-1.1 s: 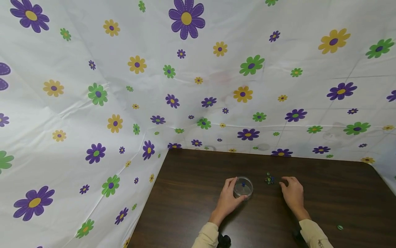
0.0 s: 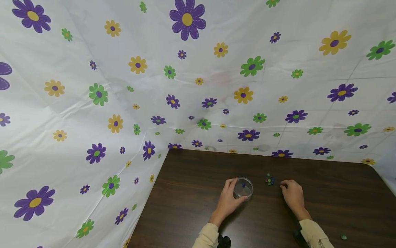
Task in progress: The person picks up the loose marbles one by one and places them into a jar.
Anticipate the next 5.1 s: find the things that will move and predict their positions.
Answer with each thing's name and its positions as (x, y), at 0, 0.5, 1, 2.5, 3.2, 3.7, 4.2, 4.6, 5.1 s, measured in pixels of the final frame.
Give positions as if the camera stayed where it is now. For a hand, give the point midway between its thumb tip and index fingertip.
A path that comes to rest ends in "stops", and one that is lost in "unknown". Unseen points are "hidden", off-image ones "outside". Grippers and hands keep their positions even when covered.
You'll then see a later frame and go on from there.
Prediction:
small reddish-brown marble: (281, 185) (281, 186) (281, 185) (252, 181) (249, 183) (246, 189) stops
right hand: (286, 186) (286, 187) (286, 187) (256, 183) (253, 185) (255, 184) (258, 184) (266, 185) (278, 183)

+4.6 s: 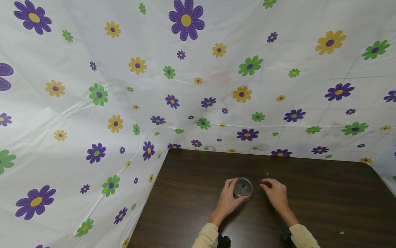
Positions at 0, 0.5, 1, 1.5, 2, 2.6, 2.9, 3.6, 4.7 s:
right hand: (265, 184) (277, 182) (276, 184) (276, 183) (275, 183) (275, 183) (275, 184) (275, 184) (273, 179)

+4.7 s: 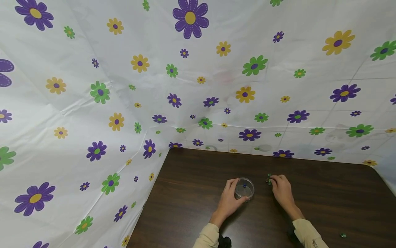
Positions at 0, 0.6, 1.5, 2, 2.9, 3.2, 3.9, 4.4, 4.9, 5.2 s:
dark glass marble: (270, 178) (262, 177) (249, 181) (246, 184) (244, 185) hidden hidden hidden hidden hidden
right hand: (274, 180) (266, 179) (253, 182) (250, 186) (249, 186) (253, 184) (270, 181) (272, 183) stops

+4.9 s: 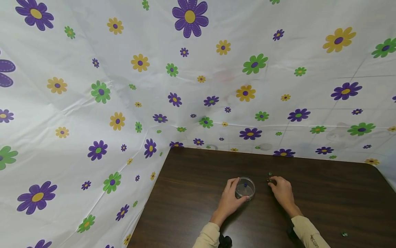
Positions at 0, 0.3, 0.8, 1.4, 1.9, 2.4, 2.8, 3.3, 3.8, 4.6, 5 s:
green glass marble: (269, 180) (269, 180) (269, 181) (268, 181) (264, 179) (256, 178) (250, 181) (250, 182) (242, 184) stops
right hand: (273, 183) (273, 184) (273, 185) (272, 184) (268, 181) (260, 180) (254, 184) (253, 184) (253, 184) (253, 183) (264, 181)

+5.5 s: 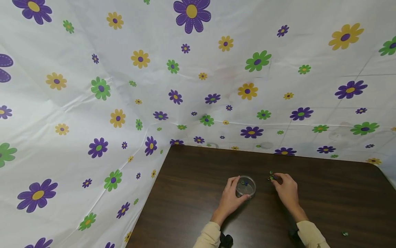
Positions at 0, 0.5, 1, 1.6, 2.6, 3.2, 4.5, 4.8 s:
blue glass marble: (275, 177) (275, 177) (275, 177) (275, 177) (275, 177) (275, 176) (268, 174) (255, 177)
right hand: (277, 179) (281, 179) (282, 179) (280, 178) (280, 177) (279, 177) (272, 175) (258, 179)

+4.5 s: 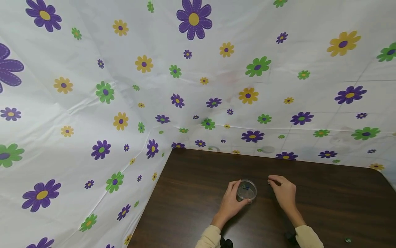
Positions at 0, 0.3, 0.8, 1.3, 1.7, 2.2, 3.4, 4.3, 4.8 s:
blue glass marble: (269, 178) (255, 182) (250, 184) (247, 186) stops
right hand: (272, 180) (259, 183) (254, 186) (257, 185) (259, 185) (274, 182) stops

